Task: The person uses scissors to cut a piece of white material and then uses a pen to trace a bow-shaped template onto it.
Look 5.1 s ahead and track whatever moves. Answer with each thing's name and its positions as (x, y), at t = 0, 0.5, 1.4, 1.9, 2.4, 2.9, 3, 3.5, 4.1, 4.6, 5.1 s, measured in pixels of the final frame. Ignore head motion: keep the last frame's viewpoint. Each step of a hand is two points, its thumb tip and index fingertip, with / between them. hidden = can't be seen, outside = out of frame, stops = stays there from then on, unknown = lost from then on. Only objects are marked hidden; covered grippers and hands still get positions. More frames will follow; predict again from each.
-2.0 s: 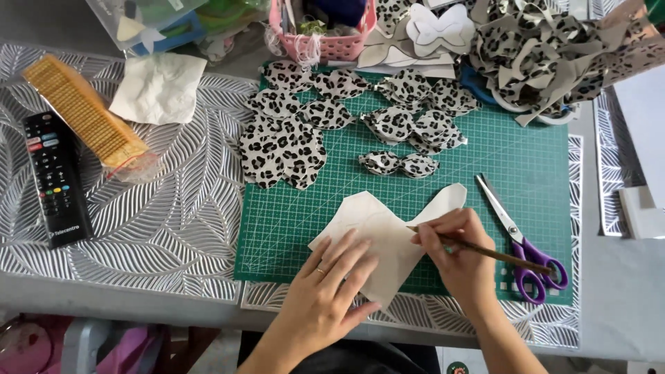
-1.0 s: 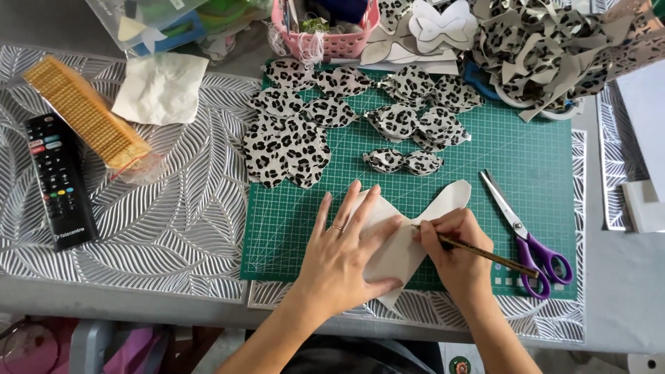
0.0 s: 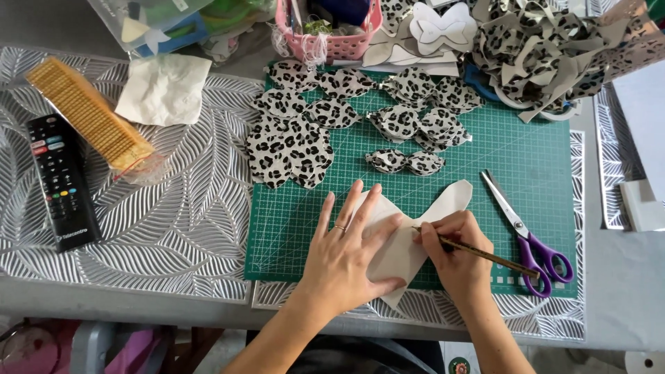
dark pencil: (476, 251) (467, 256) (461, 256) (456, 259) (458, 262) (459, 257) (461, 256) (460, 278) (456, 280) (455, 281) (457, 288)
left hand: (405, 287)/(402, 214) (405, 291)/(402, 214) (405, 287)/(403, 213) (406, 286)/(401, 214) (407, 284)/(400, 215) (407, 287)/(402, 214) (406, 287)/(403, 215) (398, 293)/(382, 230) stops
right hand: (426, 227)/(437, 236) (417, 231)/(427, 238) (412, 233)/(420, 240) (404, 244)/(415, 246) (404, 251)/(420, 257) (407, 242)/(417, 244) (410, 238)/(419, 241) (407, 253)/(422, 263) (404, 254)/(418, 264) (403, 255)/(416, 263) (406, 257)/(421, 269)

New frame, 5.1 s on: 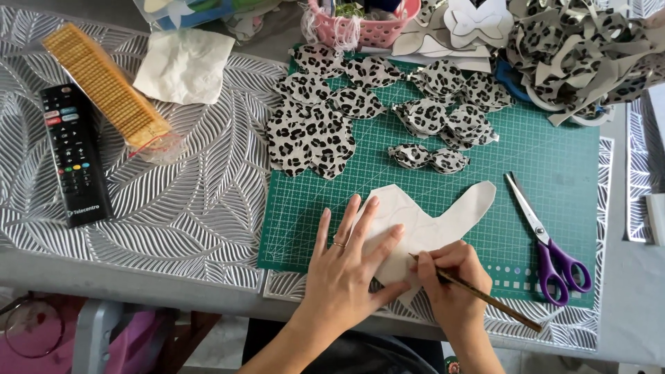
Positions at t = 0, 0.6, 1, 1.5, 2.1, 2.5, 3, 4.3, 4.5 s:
white material piece: (405, 234) (406, 233) (406, 233) (405, 232) (409, 240) (414, 237) (400, 220) (396, 212) (396, 212)
dark pencil: (475, 291) (468, 292) (460, 292) (455, 292) (513, 293) (479, 266) (514, 273) (440, 260) (443, 259)
left hand: (413, 287)/(403, 225) (412, 287)/(404, 225) (409, 287)/(403, 227) (408, 289)/(402, 224) (389, 259)/(369, 205) (373, 245)/(369, 201) (387, 301)/(381, 269) (380, 317)/(385, 260) (379, 317)/(385, 261)
right hand: (423, 256)/(438, 269) (417, 256)/(430, 267) (407, 262)/(418, 269) (401, 267)/(414, 276) (495, 240)/(485, 226) (450, 254)/(451, 228) (472, 238)/(446, 250) (387, 250)/(403, 255) (389, 246)/(404, 251)

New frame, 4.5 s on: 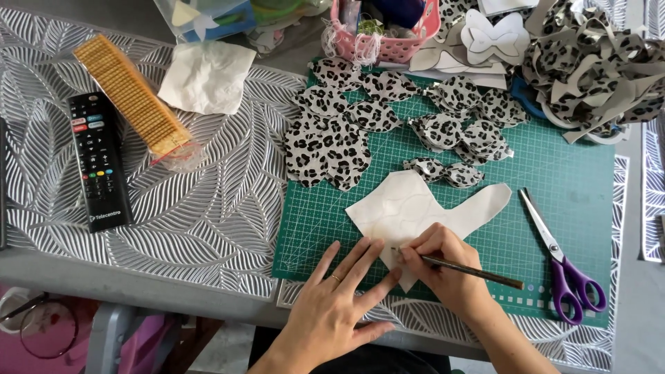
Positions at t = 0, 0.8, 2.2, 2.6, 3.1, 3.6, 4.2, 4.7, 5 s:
dark pencil: (459, 268) (467, 264) (460, 285) (463, 282) (505, 267) (508, 257) (489, 264) stops
left hand: (394, 324)/(401, 269) (396, 324)/(401, 271) (393, 321)/(402, 271) (393, 320)/(401, 273) (395, 321)/(402, 273) (423, 272)/(426, 229) stops
right hand: (405, 253)/(420, 259) (417, 241)/(429, 250) (405, 269)/(423, 277) (411, 263)/(427, 273) (453, 248)/(464, 256) (452, 238)/(468, 244) (436, 241)/(447, 248) stops

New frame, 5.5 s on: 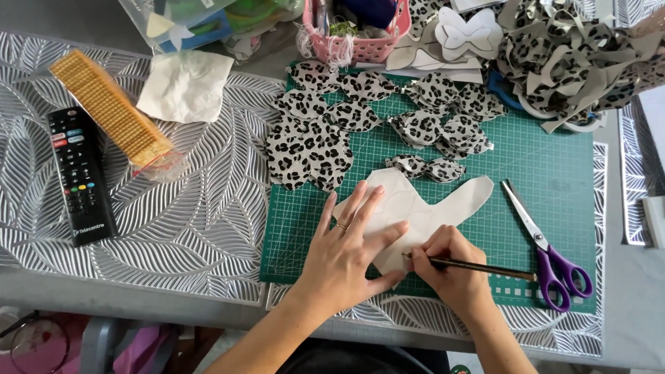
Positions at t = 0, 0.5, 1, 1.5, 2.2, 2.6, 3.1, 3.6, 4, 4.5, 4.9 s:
dark pencil: (470, 266) (479, 266) (452, 275) (462, 274) (464, 274) (471, 270) (528, 242) (496, 247) stops
left hand: (404, 275)/(407, 225) (404, 279)/(405, 224) (401, 281)/(406, 222) (406, 283)/(407, 221) (404, 284)/(407, 220) (404, 285)/(410, 219) (409, 285)/(395, 244) (406, 271)/(429, 216) stops
right hand: (416, 250)/(435, 259) (419, 251)/(439, 259) (398, 264)/(414, 269) (410, 258)/(426, 266) (412, 258)/(426, 267) (419, 251)/(435, 260) (469, 226)/(485, 222) (446, 226)/(459, 234) stops

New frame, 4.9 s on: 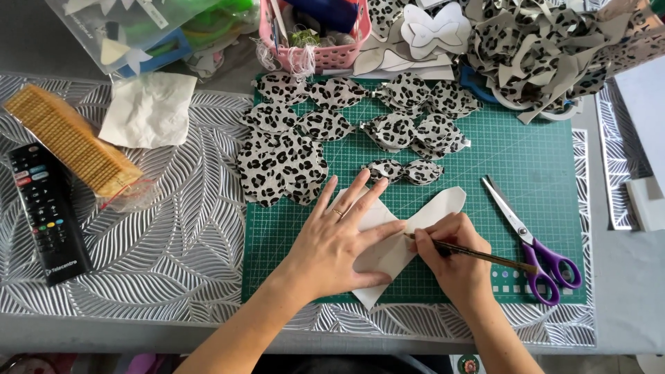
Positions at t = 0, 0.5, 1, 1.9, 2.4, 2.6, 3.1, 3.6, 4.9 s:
white material piece: (382, 239) (382, 239) (381, 239) (379, 239) (377, 239) (378, 240) (378, 239) (378, 239) (355, 250)
dark pencil: (472, 252) (470, 257) (464, 263) (450, 266) (445, 267) (446, 267) (459, 265) (456, 265) (462, 275)
left hand: (389, 283)/(405, 225) (388, 282)/(405, 224) (388, 279)/(404, 224) (388, 277)/(403, 224) (393, 274)/(402, 224) (392, 275)/(403, 224) (392, 276)/(403, 226) (390, 277)/(403, 226) (371, 322)/(391, 272)
right hand: (419, 233)/(433, 241) (416, 240)/(433, 251) (410, 252)/(429, 260) (394, 265)/(409, 264) (393, 266)/(407, 263) (393, 265)/(407, 264) (404, 256)/(423, 262) stops

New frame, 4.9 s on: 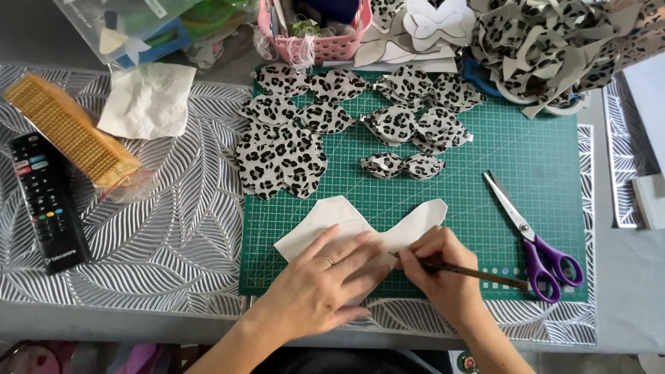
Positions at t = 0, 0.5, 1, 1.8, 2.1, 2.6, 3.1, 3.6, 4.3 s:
white material piece: (353, 244) (352, 243) (351, 247) (362, 256) stops
dark pencil: (461, 270) (453, 272) (519, 249) (481, 249) (480, 249) (477, 264) (472, 265) (466, 265) (455, 268)
left hand: (369, 316)/(389, 266) (367, 313)/(385, 267) (382, 297)/(386, 256) (391, 273)/(427, 210) (391, 274)/(426, 211) (390, 276)/(424, 213) stops
right hand: (403, 252)/(419, 259) (398, 256)/(415, 264) (460, 225)/(477, 233) (428, 226)/(441, 234) (426, 226)/(437, 236) (424, 232)/(439, 246) (425, 231)/(435, 244) (414, 234)/(428, 245) (401, 242)/(417, 249)

